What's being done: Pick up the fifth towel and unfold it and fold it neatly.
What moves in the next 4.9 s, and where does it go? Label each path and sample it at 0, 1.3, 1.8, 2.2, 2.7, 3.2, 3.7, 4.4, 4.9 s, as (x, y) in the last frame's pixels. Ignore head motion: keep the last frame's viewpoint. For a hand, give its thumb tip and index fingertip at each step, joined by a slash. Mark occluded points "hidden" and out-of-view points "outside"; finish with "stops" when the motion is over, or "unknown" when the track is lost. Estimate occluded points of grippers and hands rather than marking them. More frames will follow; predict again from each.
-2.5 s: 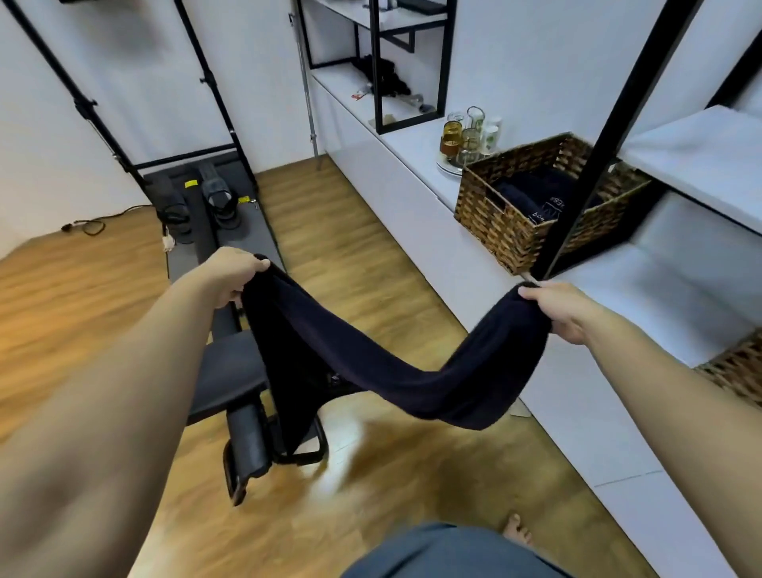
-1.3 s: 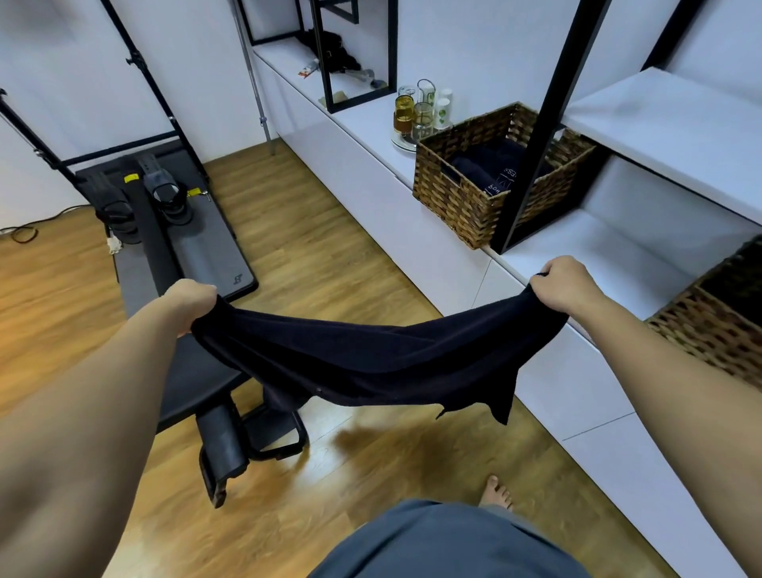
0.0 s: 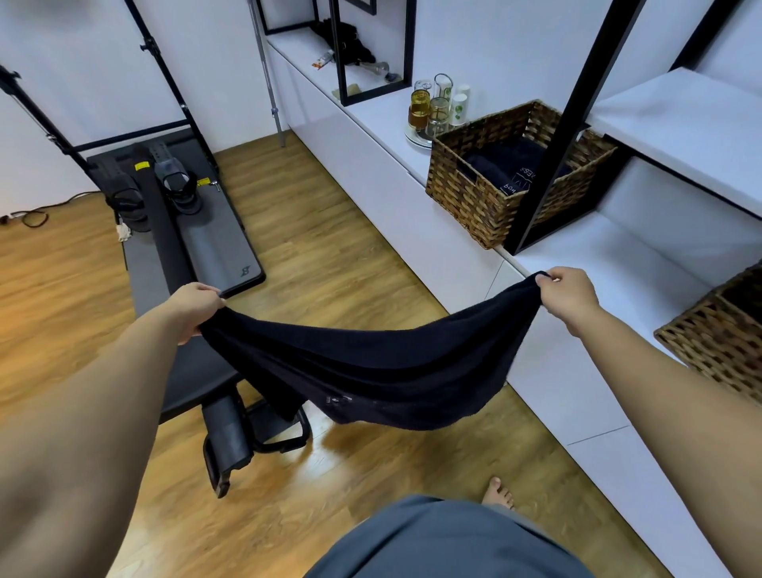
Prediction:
dark navy towel: (381, 375) (393, 357) (402, 344) (458, 314) (479, 343) (469, 349) (451, 353) (437, 302) (450, 272)
left hand: (219, 303)/(230, 304) (192, 307)/(205, 306) (254, 244)/(256, 247) (330, 280)/(333, 283) (392, 286)/(390, 299) (472, 315)/(471, 328) (457, 304)/(464, 312) (449, 174)/(450, 186) (380, 82)/(385, 105)
right hand: (544, 280)/(546, 295) (587, 306)/(603, 326) (597, 272)/(590, 272) (592, 313)/(589, 321) (580, 315)/(574, 324) (476, 327)/(479, 327) (473, 328)/(460, 308) (494, 306)/(495, 281) (582, 247)/(599, 262)

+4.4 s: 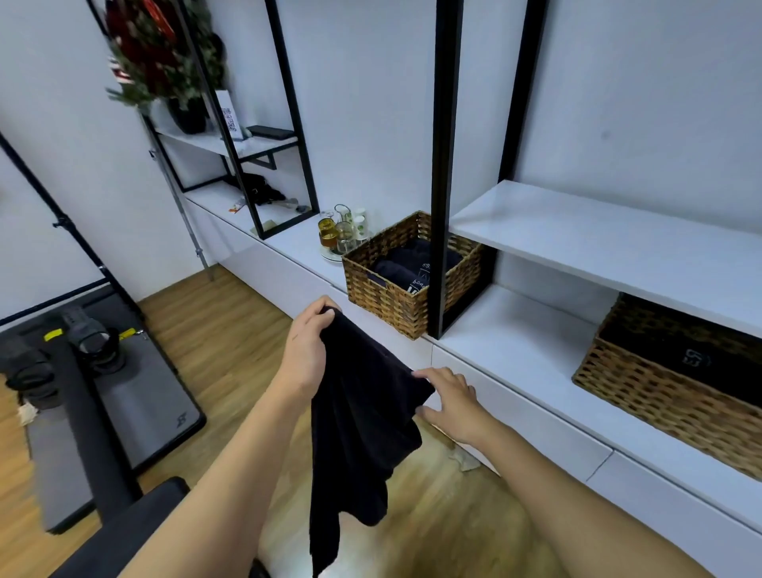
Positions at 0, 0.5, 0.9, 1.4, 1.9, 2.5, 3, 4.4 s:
dark navy towel: (357, 423) (357, 396) (415, 330) (507, 269) (629, 147) (609, 254) stops
left hand: (333, 316)/(336, 325) (258, 262)/(266, 278) (289, 202)/(288, 200) (389, 96)/(394, 101) outside (555, 175)/(559, 172) (564, 184)/(551, 192) (585, 207)/(592, 201)
right hand: (416, 406)/(411, 382) (461, 342)/(476, 352) (552, 217)/(561, 198) (743, 92)/(718, 111) outside (715, 203)/(714, 205) (707, 200)/(717, 212) (682, 232)/(677, 217)

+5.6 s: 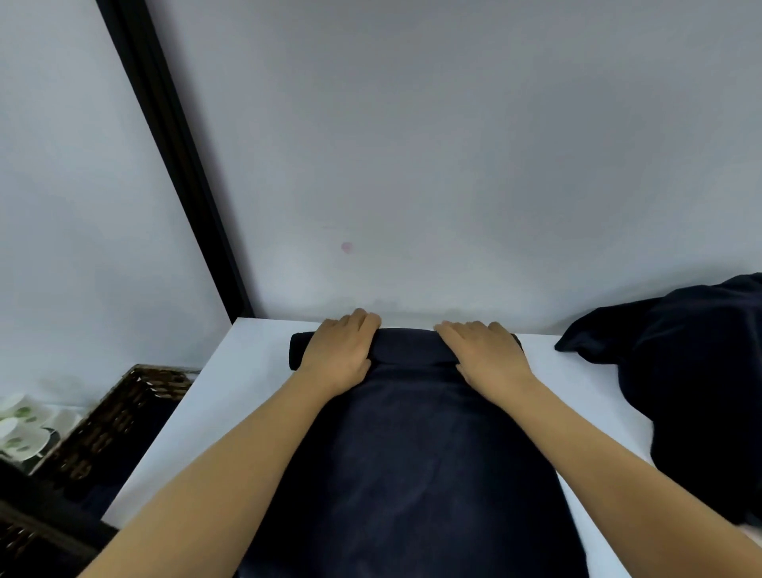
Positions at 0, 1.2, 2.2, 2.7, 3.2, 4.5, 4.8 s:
dark navy towel: (414, 453) (417, 451) (414, 457) (421, 456) (421, 468) (413, 435) (410, 408)
left hand: (363, 360)/(374, 326) (360, 359)/(379, 332) (393, 384)/(387, 357) (396, 379)/(390, 345) (389, 395)/(380, 350) (386, 384)/(381, 341) (386, 359)/(379, 319)
right hand: (464, 366)/(445, 331) (454, 366)/(451, 335) (431, 390)/(436, 354) (424, 384)/(432, 360) (427, 381)/(432, 328) (426, 393)/(428, 335) (422, 368)/(430, 331)

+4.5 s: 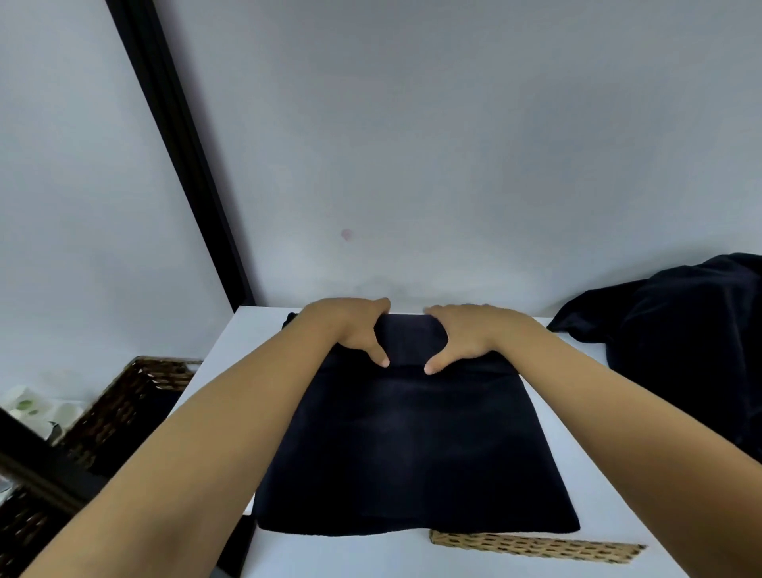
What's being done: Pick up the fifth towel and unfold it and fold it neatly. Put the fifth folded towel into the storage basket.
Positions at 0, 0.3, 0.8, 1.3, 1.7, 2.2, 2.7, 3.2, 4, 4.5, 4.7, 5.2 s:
dark navy towel: (414, 411) (410, 386) (399, 382) (406, 381) (404, 376) (404, 385) (403, 422) (410, 410) (411, 433) outside outside outside
left hand: (388, 363)/(382, 323) (386, 340)/(379, 302) (382, 330)/(372, 322) (381, 371)/(370, 343) (387, 356)/(378, 329) (380, 401)/(369, 350) (397, 413)/(366, 368) (418, 417)/(371, 387) (326, 483)/(276, 420) outside/(108, 575) outside outside
right hand: (426, 370)/(426, 318) (421, 348)/(429, 314) (425, 363)/(428, 320) (427, 368)/(427, 343) (418, 354)/(431, 334) (428, 406)/(450, 353) (448, 431)/(458, 383) (447, 411)/(466, 369) (497, 424)/(527, 379) outside/(436, 520) outside outside/(47, 505)

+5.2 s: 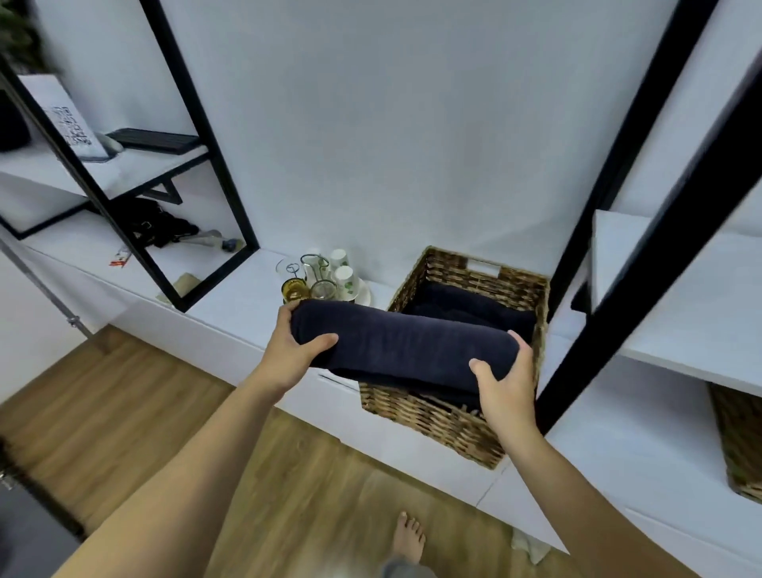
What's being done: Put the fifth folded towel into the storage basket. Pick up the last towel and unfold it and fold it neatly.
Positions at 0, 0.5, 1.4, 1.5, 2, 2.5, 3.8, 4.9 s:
dark navy towel: (405, 349) (463, 278) (469, 293) (470, 293) (472, 302) (464, 299) stops
left hand: (334, 335)/(306, 303) (420, 266)/(403, 248) (449, 299)/(453, 266) (461, 299)/(456, 276) (462, 285)/(447, 287) (446, 320)/(444, 292) outside outside
right hand: (475, 358)/(511, 329) (517, 278)/(544, 285) (501, 300)/(508, 298) (497, 295)/(507, 300) (495, 300)/(505, 307) (465, 320)/(488, 309) outside outside

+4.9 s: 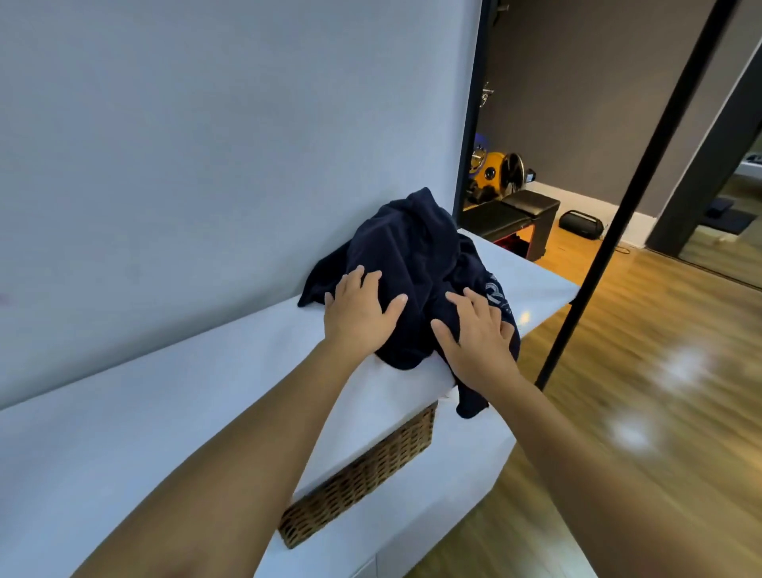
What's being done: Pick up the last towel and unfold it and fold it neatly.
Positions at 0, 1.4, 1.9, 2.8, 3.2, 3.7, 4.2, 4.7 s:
dark navy towel: (411, 274) (309, 344) (334, 359) (316, 390) (322, 392) outside hidden hidden
left hand: (403, 292)/(374, 267) (219, 432)/(197, 384) (138, 413)/(97, 439) (227, 502)/(257, 553) outside unknown
right hand: (438, 318)/(450, 292) (299, 337)/(300, 312) (293, 354)/(288, 312) (276, 355)/(283, 349) (275, 285)/(269, 276) outside outside outside

